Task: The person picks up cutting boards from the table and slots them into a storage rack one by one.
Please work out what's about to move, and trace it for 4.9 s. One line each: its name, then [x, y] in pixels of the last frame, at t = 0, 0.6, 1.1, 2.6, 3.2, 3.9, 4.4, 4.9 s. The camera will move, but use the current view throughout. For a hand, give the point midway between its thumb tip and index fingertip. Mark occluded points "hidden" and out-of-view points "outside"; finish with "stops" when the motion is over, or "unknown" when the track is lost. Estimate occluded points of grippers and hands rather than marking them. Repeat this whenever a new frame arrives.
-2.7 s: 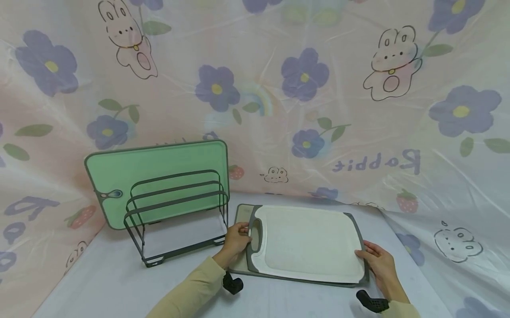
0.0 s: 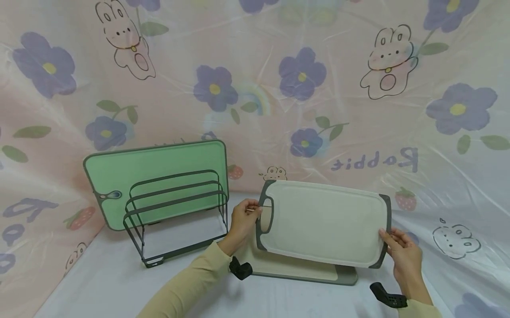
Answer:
white cutting board with dark corners: [324, 223] [328, 212] [330, 200] [313, 170] [298, 164] [286, 159] [275, 157] [261, 157]
left hand: [263, 207] [264, 198] [264, 186] [245, 159] [233, 154] [220, 150] [211, 149] [197, 150]
right hand: [388, 229] [393, 221] [397, 209] [380, 175] [364, 168] [347, 163] [336, 161] [323, 158]

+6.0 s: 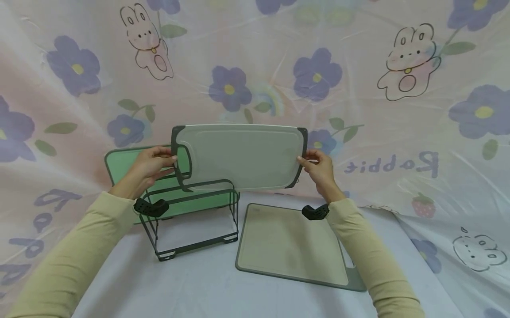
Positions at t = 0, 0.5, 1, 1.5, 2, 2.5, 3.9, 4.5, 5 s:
white cutting board with dark corners: [240, 157] [228, 160] [217, 161] [204, 165] [192, 171] [184, 179] [180, 189] [180, 194] [181, 197]
left hand: [178, 154] [166, 158] [154, 161] [140, 168] [129, 176] [120, 186] [116, 196] [116, 200] [118, 203]
right hand: [304, 156] [293, 157] [281, 157] [269, 160] [259, 164] [251, 170] [245, 178] [244, 182] [244, 185]

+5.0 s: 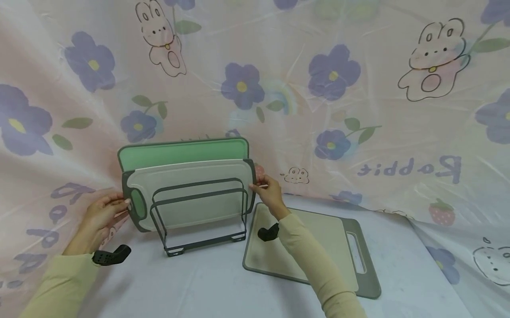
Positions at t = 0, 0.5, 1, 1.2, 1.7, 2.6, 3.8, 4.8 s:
left hand: [130, 199] [128, 199] [123, 196] [126, 194] [140, 185] [188, 176] [248, 190] [268, 219]
right hand: [254, 185] [255, 185] [261, 181] [265, 180] [279, 178] [323, 178] [358, 196] [374, 220]

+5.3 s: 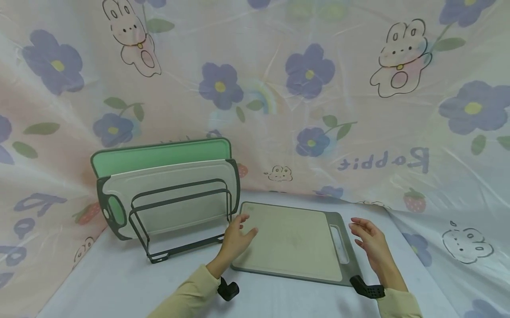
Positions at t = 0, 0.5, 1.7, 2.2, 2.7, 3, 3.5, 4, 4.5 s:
beige cutting board with gray handle: [295, 242] [295, 242] [296, 242] [296, 242] [300, 243] [304, 243] [310, 246] stops
right hand: [354, 222] [358, 233] [354, 247] [354, 251] [358, 251] [361, 252] [367, 252] stops

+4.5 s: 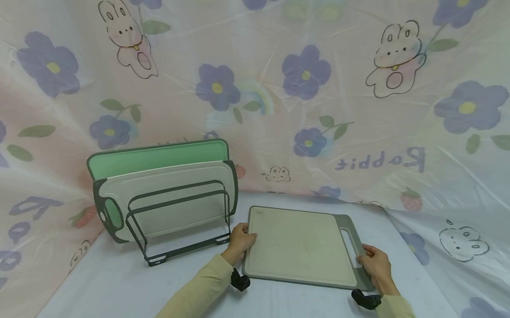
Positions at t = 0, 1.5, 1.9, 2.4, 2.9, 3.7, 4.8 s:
beige cutting board with gray handle: [308, 246] [310, 242] [314, 242] [319, 238] [321, 234] [323, 222] [329, 199]
left hand: [255, 232] [254, 230] [256, 228] [259, 224] [260, 218] [260, 207] [258, 184]
right hand: [365, 254] [371, 251] [375, 249] [381, 242] [388, 238] [395, 231] [405, 211]

